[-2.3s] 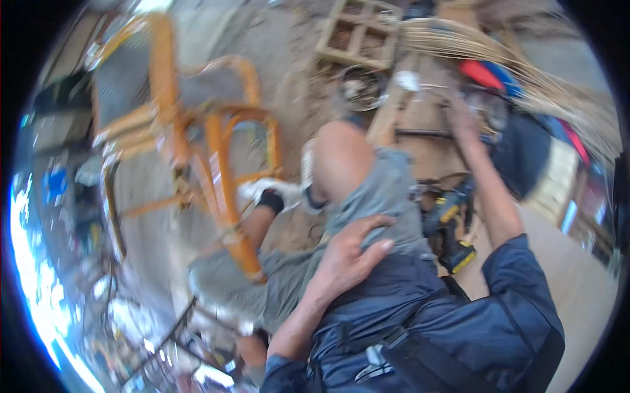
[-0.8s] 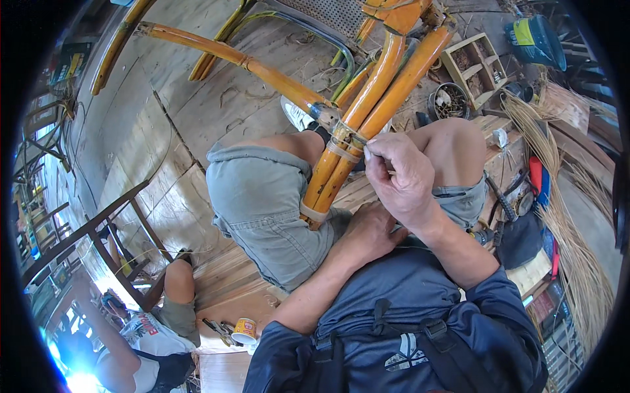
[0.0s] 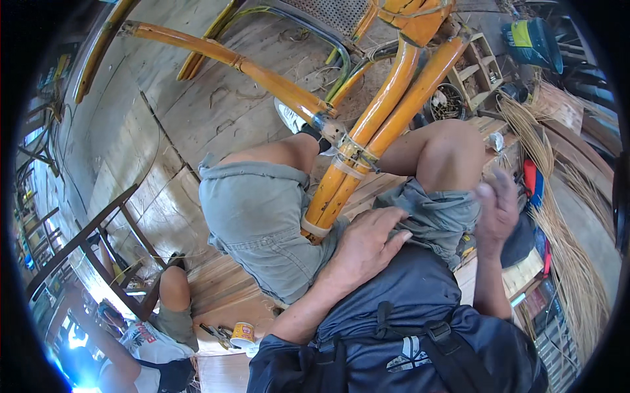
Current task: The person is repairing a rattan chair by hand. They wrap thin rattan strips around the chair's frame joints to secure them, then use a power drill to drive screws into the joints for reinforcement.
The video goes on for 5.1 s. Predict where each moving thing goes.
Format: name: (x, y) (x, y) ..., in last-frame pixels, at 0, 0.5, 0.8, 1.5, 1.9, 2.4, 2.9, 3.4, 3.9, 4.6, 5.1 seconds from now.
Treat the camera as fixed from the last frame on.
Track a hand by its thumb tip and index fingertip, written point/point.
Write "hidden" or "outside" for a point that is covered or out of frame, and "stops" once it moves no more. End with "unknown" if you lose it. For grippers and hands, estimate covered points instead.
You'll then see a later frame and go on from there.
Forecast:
black and yellow cordless drill: (466, 246) (466, 243) (465, 243) (509, 274) (476, 291) (471, 282) (469, 280) (469, 281) (460, 286) stops
left hand: (405, 236)/(401, 216) (371, 204)/(377, 197) (378, 184)/(389, 184) (492, 270)/(491, 242) (447, 305)/(475, 245) (438, 289)/(470, 237) (438, 291)/(466, 235) (435, 295)/(467, 234) (426, 294)/(473, 245) (427, 291)/(475, 252) (426, 287)/(473, 250)
right hand: (479, 190)/(489, 172) (450, 254)/(466, 246) (445, 256)/(463, 249) (480, 285)/(486, 276) (468, 286)/(459, 265) (472, 281)/(456, 255) (464, 283)/(456, 256) (461, 284)/(455, 253) (452, 288)/(456, 245) (455, 289)/(456, 249) (454, 292)/(456, 251)

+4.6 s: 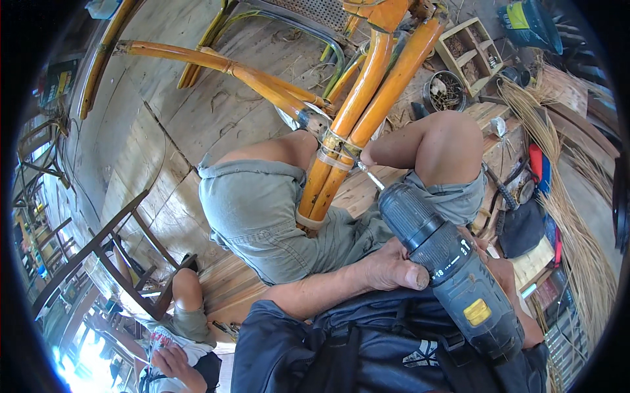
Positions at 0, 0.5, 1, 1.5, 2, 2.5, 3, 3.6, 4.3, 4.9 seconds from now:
orange rattan chair: (372, 71) (372, 71) (372, 71) (372, 71) (372, 71) (372, 71) (372, 71) (372, 71) (372, 71) (349, 60)
black and yellow cordless drill: (457, 275) (458, 275) (456, 267) (452, 261) (445, 260) (449, 261) (451, 259) (447, 249) (512, 206) (504, 197)
left hand: (412, 281)/(471, 240) (411, 277)/(469, 239) (406, 266)/(465, 228) (401, 260)/(462, 219) (388, 251)/(459, 216) (391, 254)/(460, 215) (389, 250)/(462, 218) (388, 243)/(456, 207) (385, 228)/(360, 181) (325, 181)/(296, 178)
right hand: (455, 280)/(455, 239) (454, 283)/(455, 241) (454, 277)/(453, 234) (450, 276)/(449, 230) (446, 283)/(446, 228) (448, 286)/(448, 242) (450, 279)/(449, 247) (448, 264)/(444, 224) (495, 234)/(482, 213) (490, 209)/(479, 202)

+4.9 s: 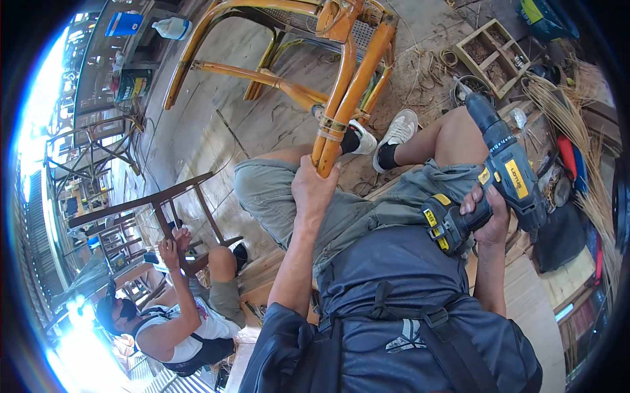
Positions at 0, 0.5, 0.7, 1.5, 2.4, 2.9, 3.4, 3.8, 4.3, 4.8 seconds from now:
orange rattan chair: (343, 69) (346, 65) (347, 66) (310, 28) (245, 24) (237, 24) (236, 23) (237, 22) (337, 31) (369, 79)
black and yellow cordless drill: (508, 175) (553, 193) (567, 208) (526, 211) (536, 164) (532, 157) (536, 155) (534, 152) (526, 181) (459, 231)
left hand: (338, 164)/(316, 161) (337, 166)/(317, 161) (339, 164)/(319, 160) (293, 144)/(282, 144) (152, 109)/(134, 111) (148, 106)/(131, 113) (147, 107)/(132, 113) (151, 110)/(133, 115) (338, 168)/(306, 141) (357, 187)/(336, 169)
right hand: (492, 188)/(482, 183) (543, 207)/(528, 206) (556, 218)/(548, 212) (512, 221)/(526, 217) (523, 176)/(523, 182) (518, 168)/(519, 172) (520, 164)/(521, 170) (518, 159)/(519, 164) (509, 210)/(510, 205) (465, 239)/(458, 229)

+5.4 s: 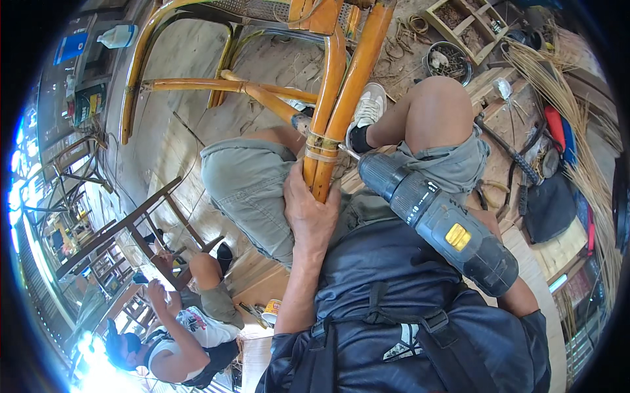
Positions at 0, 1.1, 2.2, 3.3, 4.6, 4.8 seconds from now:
black and yellow cordless drill: (440, 221) (442, 240) (530, 222) (433, 233) (437, 239) (444, 236)
left hand: (333, 184)/(301, 162) (390, 204)/(432, 191) (359, 185)/(332, 150) (406, 210)/(434, 189) (402, 211)/(432, 191) (411, 212)/(436, 193)
right hand: (445, 241)/(437, 208) (440, 253)/(439, 232) (512, 236)/(508, 236) (445, 241)/(441, 211) (442, 246)/(438, 221) (444, 247)/(444, 229)

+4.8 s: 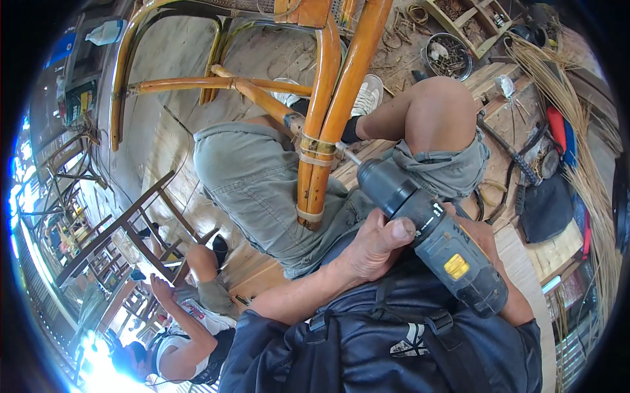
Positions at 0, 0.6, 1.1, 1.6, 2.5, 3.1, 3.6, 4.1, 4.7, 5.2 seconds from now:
orange rattan chair: (325, 59) (325, 59) (325, 59) (325, 59) outside (160, 16) (142, 26) (153, 22) stops
black and yellow cordless drill: (438, 241) (441, 233) (441, 238) (437, 231) (506, 203) (499, 192) (504, 196) stops
left hand: (404, 229)/(432, 199) (409, 223)/(430, 193) (403, 219)/(428, 192) (399, 222)/(430, 189) (310, 187)/(276, 167) (152, 188)/(151, 180) (85, 154)/(51, 143) (78, 155)/(48, 140) (59, 144)/(36, 134) (53, 142)/(34, 136)
right hand: (437, 251)/(439, 233) (441, 250)/(439, 228) (442, 244)/(437, 221) (440, 243)/(436, 221) (488, 220)/(515, 207) (490, 203)/(512, 197) (518, 167)/(526, 159) (459, 132)/(462, 120) (394, 102)/(392, 93) (227, 102)/(233, 101)

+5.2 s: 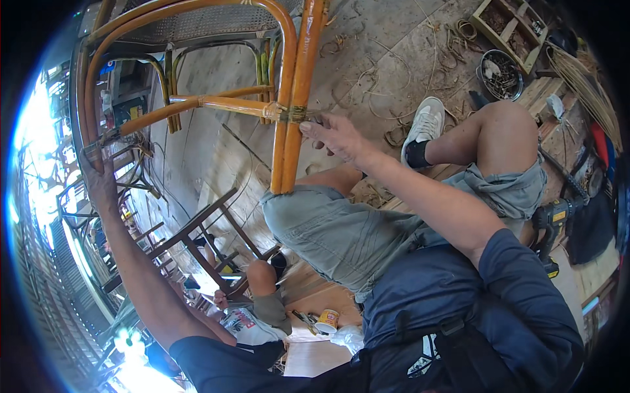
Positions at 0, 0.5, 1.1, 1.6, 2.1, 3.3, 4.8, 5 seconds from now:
orange rattan chair: (202, 44) (212, 59) (242, 43) (265, 44) (299, 62) (299, 64) (302, 68) (296, 71)
left hand: (106, 157)/(82, 149) (129, 145)/(91, 153) (326, 176)/(301, 171) (311, 207)/(280, 187) (319, 199)/(281, 187) (316, 199)/(283, 194) (317, 194)/(279, 184) (326, 200)/(283, 185)
right hand: (302, 130)/(305, 128) (285, 44)/(294, 43) (332, 48)/(332, 38) (331, 46)/(329, 28) (486, 68)/(490, 48) (491, 87)/(495, 70) (333, 162)/(326, 148) (339, 161)/(330, 153)

